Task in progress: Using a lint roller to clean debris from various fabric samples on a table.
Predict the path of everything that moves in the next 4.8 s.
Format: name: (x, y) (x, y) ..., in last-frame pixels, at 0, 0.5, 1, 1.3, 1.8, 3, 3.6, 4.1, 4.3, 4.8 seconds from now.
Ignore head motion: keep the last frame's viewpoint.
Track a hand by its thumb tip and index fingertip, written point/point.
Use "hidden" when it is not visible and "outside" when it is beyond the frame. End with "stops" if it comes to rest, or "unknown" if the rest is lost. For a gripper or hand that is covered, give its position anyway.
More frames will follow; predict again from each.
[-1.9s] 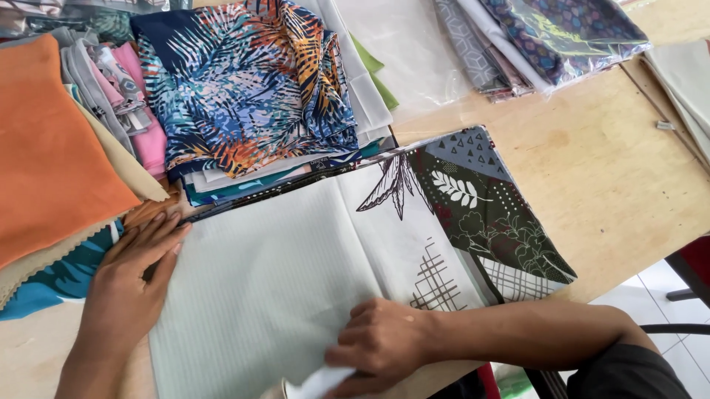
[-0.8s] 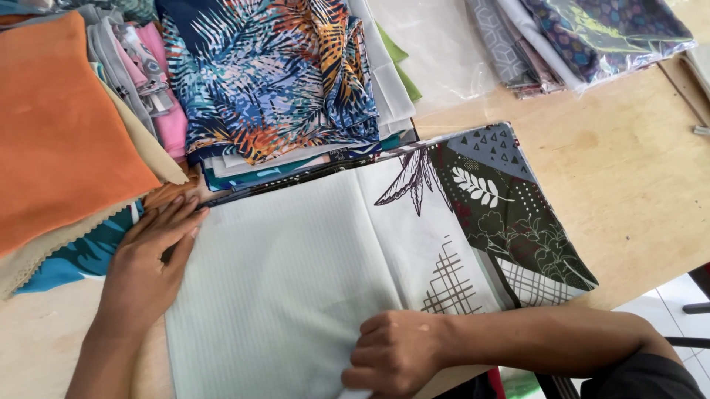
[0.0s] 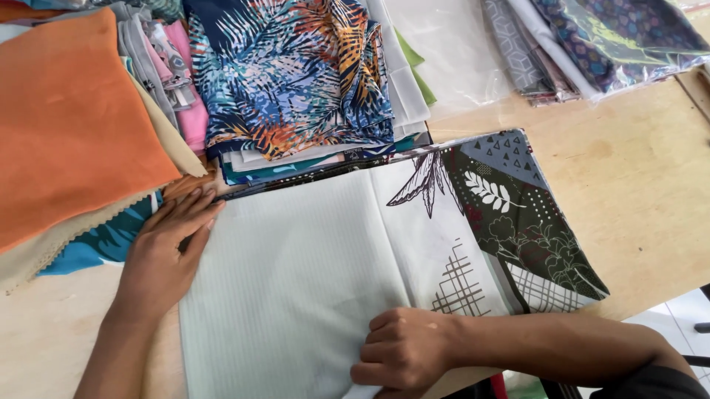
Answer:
lint roller with white handle: (359, 392) (360, 394) (298, 383) outside outside (297, 355) outside outside (296, 366) (294, 361)
right hand: (363, 398)/(369, 369) (368, 393)/(370, 367) (348, 378)/(358, 346) outside/(371, 367) outside/(365, 367) (346, 361)/(361, 334) (352, 391)/(367, 358) outside/(369, 366) (348, 366)/(359, 337) (347, 368)/(359, 339)

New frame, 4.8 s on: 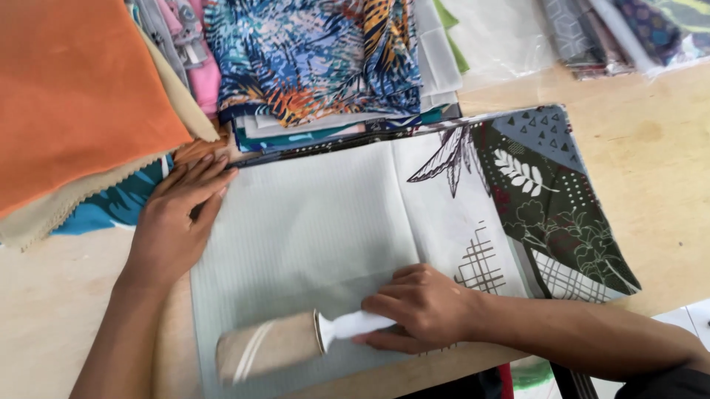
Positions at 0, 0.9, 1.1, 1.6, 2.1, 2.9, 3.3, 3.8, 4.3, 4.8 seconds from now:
lint roller with white handle: (307, 335) (311, 321) (327, 398) outside (319, 376) (320, 365) (321, 296) (331, 228) (297, 170) (284, 167)
left hand: (220, 190)/(237, 168) (220, 189)/(236, 168) (219, 190)/(235, 167) (221, 190)/(236, 167) (219, 189)/(235, 166) (221, 189)/(236, 166) (222, 187)/(236, 169) (128, 172)/(148, 150) (149, 175)/(162, 153) (150, 172)/(162, 151)
right hand: (361, 346)/(373, 318) (359, 337)/(372, 309) (365, 379)/(384, 341) (371, 377)/(376, 343) (368, 351)/(378, 325) (366, 341)/(370, 319) (366, 301)/(370, 285) (374, 242)/(378, 219) (332, 182)/(345, 166) (327, 177)/(324, 162)

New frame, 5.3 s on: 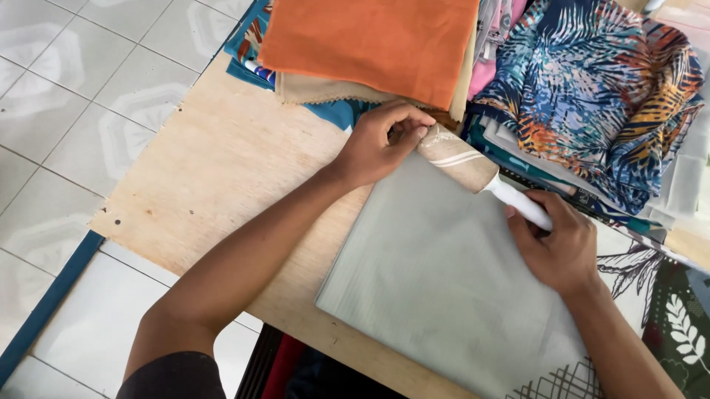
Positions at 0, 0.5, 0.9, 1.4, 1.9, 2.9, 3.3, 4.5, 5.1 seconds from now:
lint roller with white handle: (484, 176) (500, 181) (496, 183) (493, 189) (470, 189) (480, 182) (478, 183) (469, 236) (477, 221)
left hand: (423, 129)/(432, 125) (442, 160)/(452, 123) (443, 168)/(456, 135) (448, 184)/(461, 148) (392, 99)/(408, 85) (380, 119)/(399, 109) (382, 117)/(400, 113) (373, 105)/(378, 127) (403, 138)/(417, 136)
right hand: (513, 210)/(526, 198) (531, 214)/(544, 200) (528, 215)/(542, 201) (526, 216)/(538, 203) (508, 214)/(519, 197) (519, 209)/(526, 209) (517, 207)/(531, 213) (530, 217)/(529, 237) (545, 208)/(543, 231)

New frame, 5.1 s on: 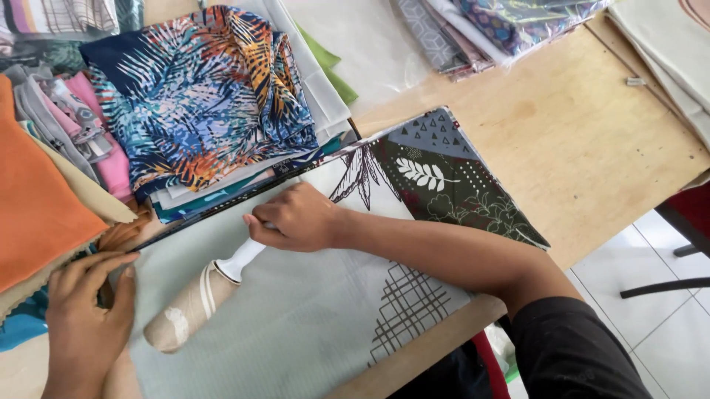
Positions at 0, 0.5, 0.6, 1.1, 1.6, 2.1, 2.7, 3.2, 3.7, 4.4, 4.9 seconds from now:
lint roller with white handle: (214, 283) (204, 254) (195, 249) (203, 281) (186, 253) (198, 255) (230, 298) (221, 294) (203, 272) (193, 223) (204, 248)
left hand: (122, 270)/(133, 256) (114, 272)/(129, 251) (116, 272)/(130, 253) (105, 274)/(125, 252) (74, 284)/(93, 250) (77, 282)/(92, 245) (85, 281)/(105, 245) (88, 282)/(102, 246) (95, 284)/(95, 244) (88, 285)/(78, 245) (87, 284)/(84, 249)
right hand: (247, 221)/(277, 226) (249, 208)/(277, 216) (248, 211)/(271, 217) (243, 268)/(257, 239) (240, 250)/(239, 228) (242, 226)/(253, 223) (248, 222)/(281, 234) (245, 257)/(260, 240) (240, 249)/(250, 231) (246, 222)/(247, 206) (245, 234)/(254, 221)

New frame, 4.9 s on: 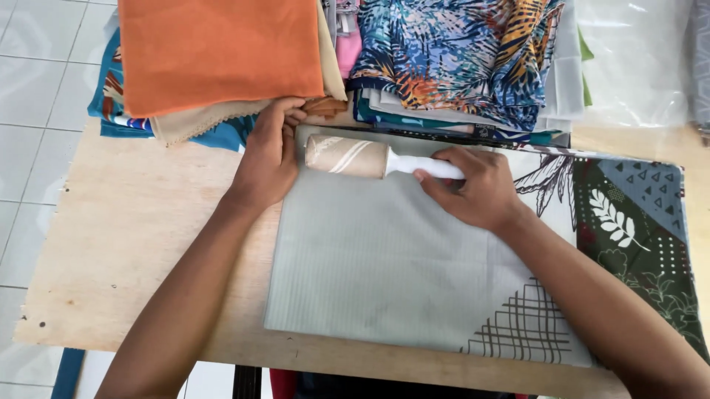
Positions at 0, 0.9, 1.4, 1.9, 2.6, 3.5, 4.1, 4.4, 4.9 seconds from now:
lint roller with white handle: (380, 161) (591, 215) (650, 225) (699, 209) (651, 230) (668, 217) outside (653, 241) (651, 230)
left hand: (285, 133)/(305, 104) (357, 182)/(364, 138) (356, 185)/(364, 137) (349, 187)/(358, 139) (350, 186)/(360, 138) (356, 182)/(365, 139) stops
right hand: (422, 170)/(436, 163) (624, 254)/(646, 243) outside/(706, 275) outside outside/(705, 272) outside outside outside outside

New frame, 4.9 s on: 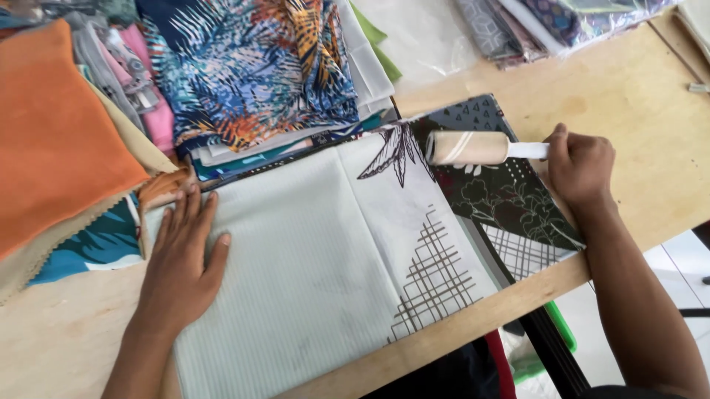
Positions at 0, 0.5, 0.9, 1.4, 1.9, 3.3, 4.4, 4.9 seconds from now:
lint roller with white handle: (500, 149) (509, 157) (511, 171) (506, 161) (505, 151) (514, 144) (528, 119) (536, 100)
right hand: (567, 123)/(553, 157) (565, 126)/(550, 154) (566, 126)/(551, 155) (563, 125)/(549, 157) (564, 124)/(549, 156) (568, 126)/(562, 163) (591, 119)/(567, 143) (600, 112)/(568, 142)

